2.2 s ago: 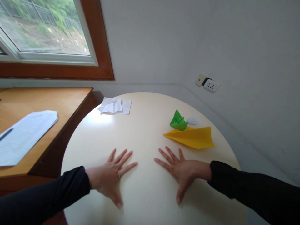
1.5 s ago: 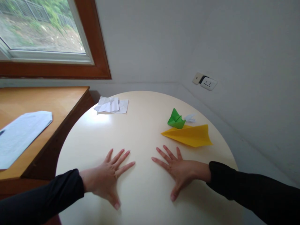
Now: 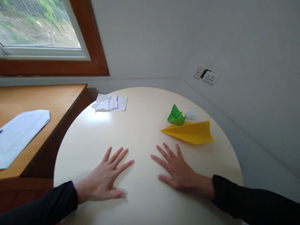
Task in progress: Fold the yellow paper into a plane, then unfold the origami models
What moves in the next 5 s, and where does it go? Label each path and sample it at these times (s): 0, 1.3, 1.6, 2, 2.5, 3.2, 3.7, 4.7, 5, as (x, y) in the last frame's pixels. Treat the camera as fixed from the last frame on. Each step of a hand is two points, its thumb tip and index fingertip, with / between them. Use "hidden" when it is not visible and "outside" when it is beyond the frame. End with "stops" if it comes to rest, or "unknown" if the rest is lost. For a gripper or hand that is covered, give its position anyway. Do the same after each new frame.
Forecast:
yellow paper (airplane / creased sheet): (191, 133) (191, 133) (190, 131) (183, 131) (150, 138) (145, 140) (150, 145) (147, 157) (147, 157)

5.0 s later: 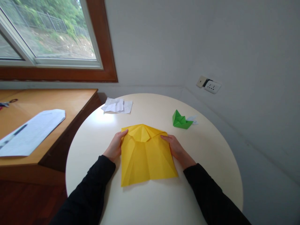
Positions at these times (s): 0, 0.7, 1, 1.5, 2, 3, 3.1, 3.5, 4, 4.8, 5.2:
yellow paper (airplane / creased sheet): (147, 155) (141, 165) (141, 165) (141, 165) (141, 167) (142, 165) (142, 164) (144, 164) (140, 164) (144, 165) (145, 166)
left hand: (130, 131)/(133, 132) (133, 132)/(134, 137) (132, 135)/(133, 138) (133, 136)/(134, 138) (131, 133)/(127, 137) (134, 135)/(132, 131) (135, 137)/(132, 131) (135, 136)/(133, 131) (131, 131)/(132, 134) (129, 131)/(131, 133) (129, 131)/(129, 134)
right hand: (160, 136)/(158, 137) (159, 138)/(155, 137) (159, 137)/(158, 141) (160, 136)/(156, 139) (157, 138)/(156, 140) (157, 139)/(155, 129) (155, 141)/(154, 130) (156, 141)/(154, 129) (160, 135)/(156, 133) (164, 131)/(163, 138) (164, 131)/(162, 138)

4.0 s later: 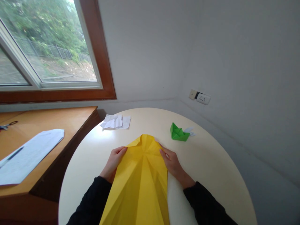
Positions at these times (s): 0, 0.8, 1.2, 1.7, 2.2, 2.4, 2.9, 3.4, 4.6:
yellow paper (airplane / creased sheet): (141, 184) (145, 185) (145, 186) (145, 185) (144, 185) (145, 186) (146, 185) (149, 184) (145, 160)
left hand: (130, 148)/(131, 150) (128, 148)/(130, 149) (128, 148)/(128, 151) (129, 147)/(125, 154) (125, 141)/(124, 145) (152, 161)/(151, 151) (153, 167)/(151, 153) (153, 167)/(151, 151) (144, 146)/(141, 138)
right hand: (160, 150)/(155, 148) (163, 146)/(163, 153) (163, 146)/(162, 153) (163, 146)/(168, 155) (160, 150)/(167, 157) (160, 150)/(166, 157) (169, 142)/(167, 137) unknown

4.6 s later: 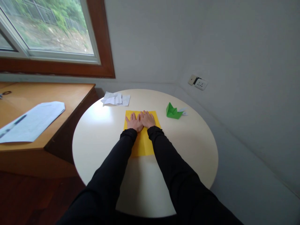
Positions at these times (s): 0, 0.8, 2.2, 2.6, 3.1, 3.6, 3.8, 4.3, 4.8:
yellow paper (airplane / creased sheet): (142, 133) (142, 124) stops
right hand: (141, 115)/(141, 112) (141, 110)/(141, 106) (146, 109)/(146, 106) (146, 109)/(146, 106) (147, 110)/(148, 108) unknown

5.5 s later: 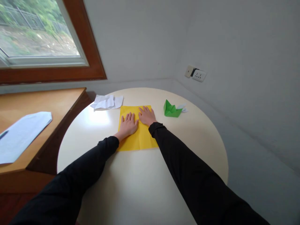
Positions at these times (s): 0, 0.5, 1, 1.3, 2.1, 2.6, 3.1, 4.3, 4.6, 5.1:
yellow paper (airplane / creased sheet): (138, 128) (137, 127) (137, 126) (137, 127) (131, 132) (131, 133) (114, 140) (90, 136) (91, 133) (85, 135)
green origami boat: (172, 110) (172, 110) (172, 110) (172, 110) (172, 110) (172, 110) (172, 110) (172, 110) (171, 110) (162, 115)
right hand: (140, 113)/(140, 108) (146, 93)/(144, 88) (127, 122)/(130, 113) (136, 124)/(137, 117) (127, 132)/(124, 125) (141, 121)/(141, 115) (122, 139)/(128, 137) (142, 126)/(138, 121) (179, 117)/(177, 108) (174, 118)/(169, 116)

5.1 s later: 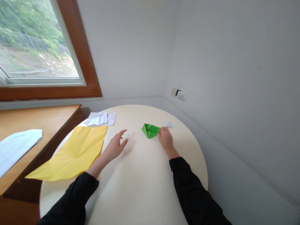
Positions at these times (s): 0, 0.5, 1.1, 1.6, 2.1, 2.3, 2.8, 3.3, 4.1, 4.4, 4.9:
green origami boat: (151, 131) (132, 143) (132, 141) (133, 140) (132, 140) (131, 139) (134, 141) (135, 141) (134, 142) (134, 143) (132, 145)
left hand: (127, 139)/(126, 131) (130, 142)/(125, 134) (126, 144)/(125, 136) (127, 145)/(127, 137) (127, 143)/(126, 137) (124, 142)/(123, 135) (127, 146)/(127, 142) (128, 147)/(128, 142) (126, 144)/(125, 147) (126, 143)/(125, 147) (124, 141)/(124, 144)
right hand: (161, 133)/(157, 131) (142, 142)/(138, 140) (140, 144)/(140, 146) (141, 139)/(140, 141) (139, 139)/(139, 142) (140, 139)/(140, 141) (143, 137)/(142, 140) (144, 136)/(143, 139) (142, 138)/(141, 140) (139, 141)/(134, 135) (135, 146)/(134, 150)

